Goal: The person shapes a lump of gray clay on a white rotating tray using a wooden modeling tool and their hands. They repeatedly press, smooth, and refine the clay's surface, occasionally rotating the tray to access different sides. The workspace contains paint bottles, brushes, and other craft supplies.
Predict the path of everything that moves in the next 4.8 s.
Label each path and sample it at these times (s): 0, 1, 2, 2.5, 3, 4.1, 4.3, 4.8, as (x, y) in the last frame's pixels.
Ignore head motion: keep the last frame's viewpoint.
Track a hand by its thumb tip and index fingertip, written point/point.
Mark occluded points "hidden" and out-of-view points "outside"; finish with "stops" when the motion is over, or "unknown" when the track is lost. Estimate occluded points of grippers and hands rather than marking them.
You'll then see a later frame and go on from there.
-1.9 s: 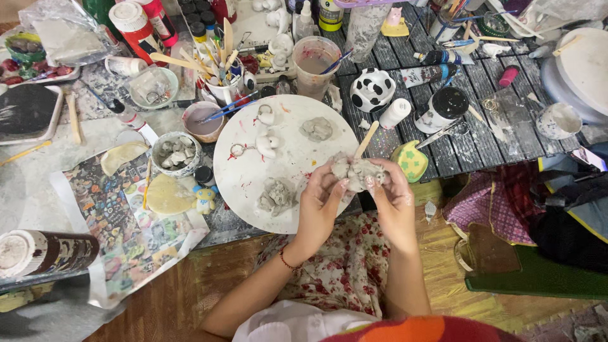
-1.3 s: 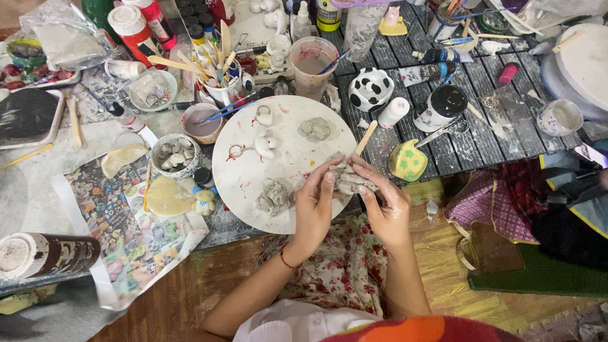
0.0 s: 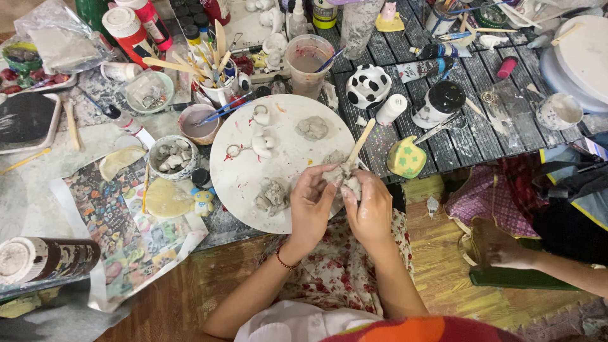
large lump of gray clay: (343, 180) (358, 183) (380, 175) (399, 208) (382, 197) (348, 181) (349, 177) (331, 174)
left hand: (335, 185)/(334, 167) (345, 194)/(335, 164) (327, 184)/(317, 148) (321, 176)/(321, 154) (317, 175)/(320, 155) (349, 185)/(335, 157) (353, 188)/(337, 159) (328, 184)/(320, 156)
right hand: (346, 189)/(356, 174) (368, 182)/(371, 171) (391, 175)/(397, 148) (430, 183)/(394, 206) (404, 167)/(376, 192) (363, 153)/(347, 172) (374, 158)/(349, 179) (325, 169)/(327, 162)

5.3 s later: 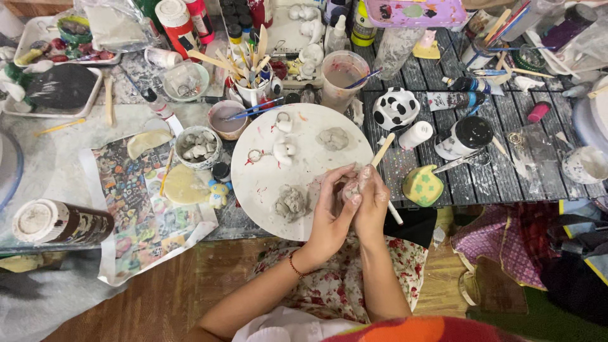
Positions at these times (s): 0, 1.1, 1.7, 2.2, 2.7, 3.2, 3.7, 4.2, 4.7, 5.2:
large lump of gray clay: (353, 188) (352, 200) (359, 200) (377, 196) (359, 203) (360, 191) (356, 194) (362, 202) (361, 208) (353, 210)
left hand: (359, 197)/(352, 170) (345, 202)/(349, 187) (355, 205)/(360, 194) (363, 214)/(367, 191) (352, 211)/(346, 207) (346, 202)/(346, 191) (352, 218)/(342, 189) (345, 204)/(347, 202) (364, 220)/(353, 195) (357, 224)/(361, 216)
right hand: (368, 172)/(354, 181) (354, 201)/(360, 189) (370, 197)/(365, 192) (393, 193)/(383, 183) (372, 204)/(370, 191) (364, 200)/(365, 185) (360, 203)/(351, 197) (366, 207)/(356, 197) (371, 208)/(362, 194) (366, 206)/(350, 197)

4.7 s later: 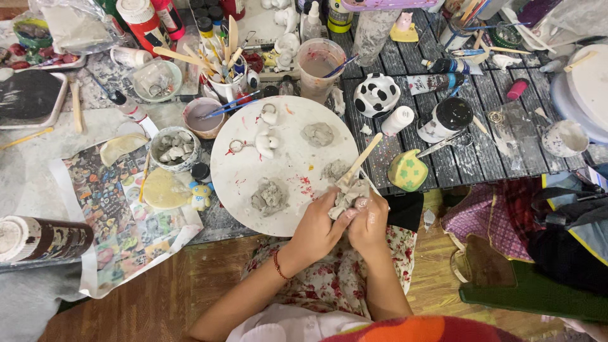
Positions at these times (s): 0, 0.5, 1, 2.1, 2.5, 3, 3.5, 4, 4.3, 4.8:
large lump of gray clay: (349, 199) (342, 201) (341, 191) (334, 194) (331, 202) (326, 196) (323, 206) (374, 202) (396, 203) (354, 192)
left hand: (353, 211)/(341, 187) (346, 215)/(350, 207) (340, 196)/(341, 187) (315, 175)/(345, 167) (319, 177)/(347, 184) (316, 176)/(337, 186) (310, 172)/(322, 200) (303, 201)/(325, 160) (330, 179)/(337, 148) (333, 185)/(347, 184)
right hand: (359, 198)/(349, 184) (354, 196)/(338, 188) (355, 194)/(349, 177) (350, 186)/(346, 183) (347, 186)/(361, 168) (374, 195)/(371, 188) (361, 197)/(355, 184) (389, 185)/(368, 186) (434, 179)/(400, 198) (363, 189)/(359, 176)

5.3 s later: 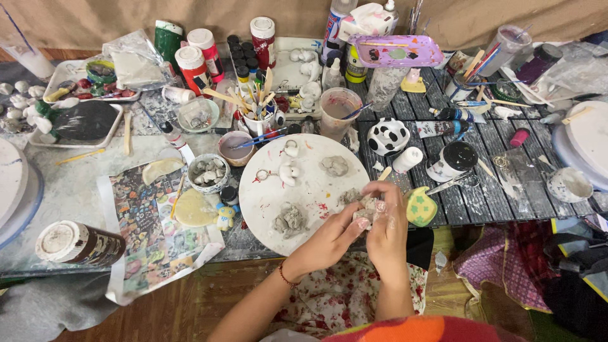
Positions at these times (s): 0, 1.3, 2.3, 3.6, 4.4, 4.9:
large lump of gray clay: (369, 209) (359, 202) (362, 211) (357, 210) (369, 223) (365, 224)
left hand: (363, 223)/(366, 205) (348, 204)/(348, 203) (360, 219)/(360, 215) (346, 208)/(345, 198) (355, 222)/(352, 224) (359, 224)/(361, 218)
right hand: (384, 203)/(372, 193) (368, 208)/(363, 194) (381, 214)/(383, 199) (373, 215)/(375, 198) (373, 224)/(364, 220) (375, 222)/(372, 209)

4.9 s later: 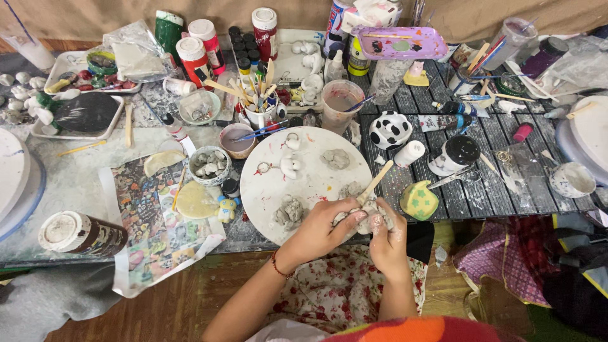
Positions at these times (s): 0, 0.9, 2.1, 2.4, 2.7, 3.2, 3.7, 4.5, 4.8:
large lump of gray clay: (366, 218) (344, 200) (373, 203) (358, 209) (356, 218) (349, 211) (351, 219) (355, 206) (353, 202)
left hand: (360, 217)/(362, 212) (353, 193)/(357, 184) (365, 214)/(365, 182) (357, 216)/(358, 202) (349, 220)/(351, 207) (338, 215)/(341, 194) (346, 213)/(345, 204) (345, 220)/(345, 210) (341, 214)/(341, 208)
right hand: (376, 216)/(373, 203) (353, 224)/(358, 170) (374, 211)/(373, 189) (360, 216)/(366, 193) (359, 225)/(352, 214) (355, 220)/(350, 209) (353, 226)/(353, 206) (355, 213)/(354, 199) (384, 208)/(360, 197)

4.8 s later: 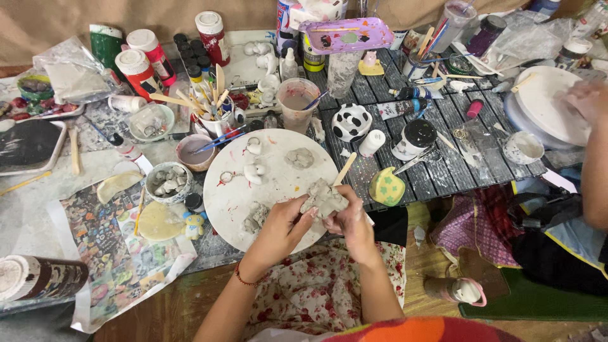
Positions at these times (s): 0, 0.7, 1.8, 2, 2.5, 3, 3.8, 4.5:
large lump of gray clay: (325, 199) (325, 200) (280, 187) (284, 187) (302, 202) (300, 205) (295, 199) (311, 204)
wooden modeling tool: (344, 171) (344, 171) (344, 171) (344, 171) (340, 188) (358, 180) (340, 190) (358, 205)
left hand: (314, 212)/(313, 207) (319, 214)/(313, 199) (281, 194)/(287, 181) (283, 198)/(280, 180) (304, 212)/(302, 209) (304, 217)/(297, 207) (310, 224)/(285, 193) (314, 220)/(314, 210)
right hand: (355, 200)/(332, 193) (333, 214)/(332, 212) (343, 204)/(345, 189) (355, 198)/(351, 189) (348, 193)/(343, 181) (382, 194)/(376, 185) (345, 197)/(339, 192) (370, 220)/(358, 202)

